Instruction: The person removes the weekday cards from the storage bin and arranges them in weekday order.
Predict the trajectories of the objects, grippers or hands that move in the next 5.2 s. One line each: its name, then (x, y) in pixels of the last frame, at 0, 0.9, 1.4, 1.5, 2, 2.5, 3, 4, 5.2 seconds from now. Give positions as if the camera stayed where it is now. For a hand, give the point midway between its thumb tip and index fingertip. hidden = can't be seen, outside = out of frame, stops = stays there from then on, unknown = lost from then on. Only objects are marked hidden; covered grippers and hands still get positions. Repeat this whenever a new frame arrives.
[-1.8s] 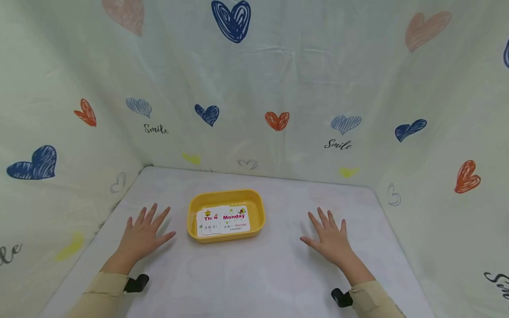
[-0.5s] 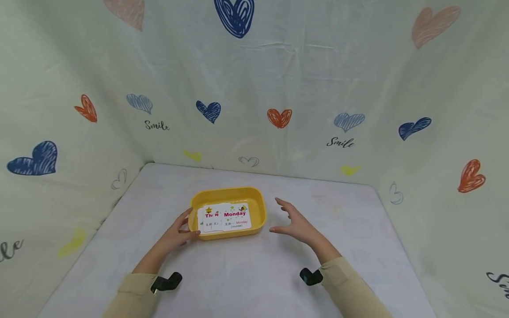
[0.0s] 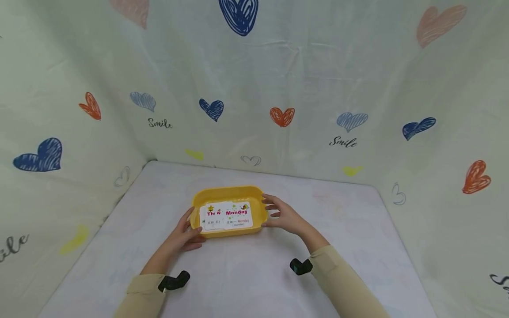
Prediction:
Monday flashcard: (239, 216) (239, 216) (239, 216) (239, 216) (238, 215) (235, 218) (235, 218) (236, 216) (246, 207)
right hand: (259, 211) (242, 209) (237, 211) (236, 212) (235, 213) (236, 215) (238, 213) (240, 209) (253, 197)

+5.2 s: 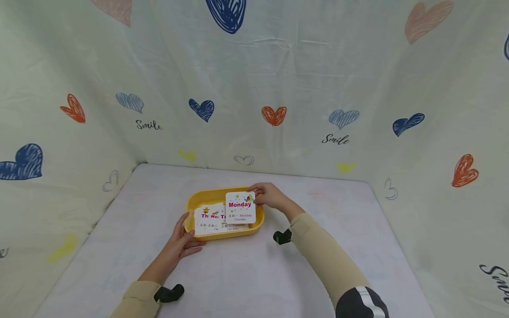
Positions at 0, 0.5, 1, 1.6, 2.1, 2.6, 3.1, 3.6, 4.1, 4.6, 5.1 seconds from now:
Monday flashcard: (240, 208) (252, 201) (264, 200) (278, 203) stops
right hand: (247, 198) (261, 192) (272, 193) (285, 200) (289, 200) (288, 199) (288, 200) (288, 200) (282, 194) (267, 193) (246, 197)

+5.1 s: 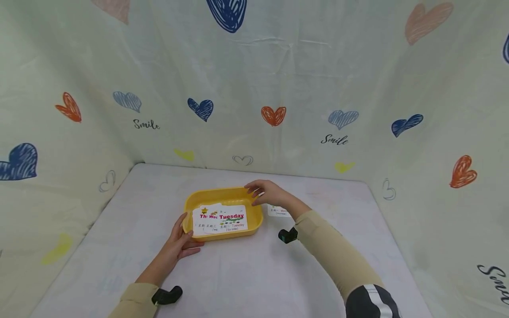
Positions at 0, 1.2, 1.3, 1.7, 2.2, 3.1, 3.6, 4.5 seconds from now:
Tuesday flashcard: (233, 219) (233, 219) (233, 219) (231, 221) (230, 219) (229, 219) (239, 210) (265, 208)
right hand: (245, 198) (230, 213) (230, 214) (231, 214) (230, 213) (232, 217) (242, 208) (269, 204)

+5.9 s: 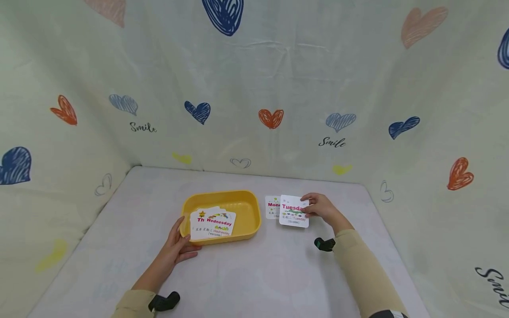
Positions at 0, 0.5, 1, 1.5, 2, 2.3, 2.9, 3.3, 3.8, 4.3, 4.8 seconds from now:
Tuesday flashcard: (294, 211) (301, 214) (308, 212) stops
right hand: (300, 207) (304, 210) (310, 209) (311, 206) (312, 206) (313, 207) (312, 209) (312, 208) (307, 205) (288, 206) (268, 209)

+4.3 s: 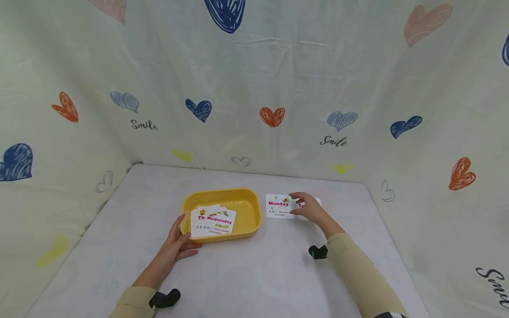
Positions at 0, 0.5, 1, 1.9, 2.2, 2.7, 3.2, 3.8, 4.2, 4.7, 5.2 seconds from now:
right hand: (288, 205) (268, 207) (248, 206) (229, 211) (227, 213) (225, 217) (226, 221) (225, 214) (222, 215) (221, 217) (224, 214)

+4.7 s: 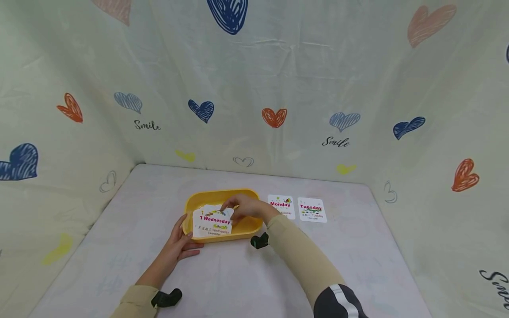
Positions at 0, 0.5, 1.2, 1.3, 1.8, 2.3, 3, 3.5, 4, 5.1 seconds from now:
Wednesday flashcard: (217, 221) (220, 217) (234, 210) (237, 208) (248, 206) (259, 207) (280, 214) (288, 217) (294, 213) (304, 217)
right hand: (222, 217) (226, 214) (240, 206) (244, 203) (256, 201) (265, 203) (287, 205) (295, 205) (303, 203) (311, 210)

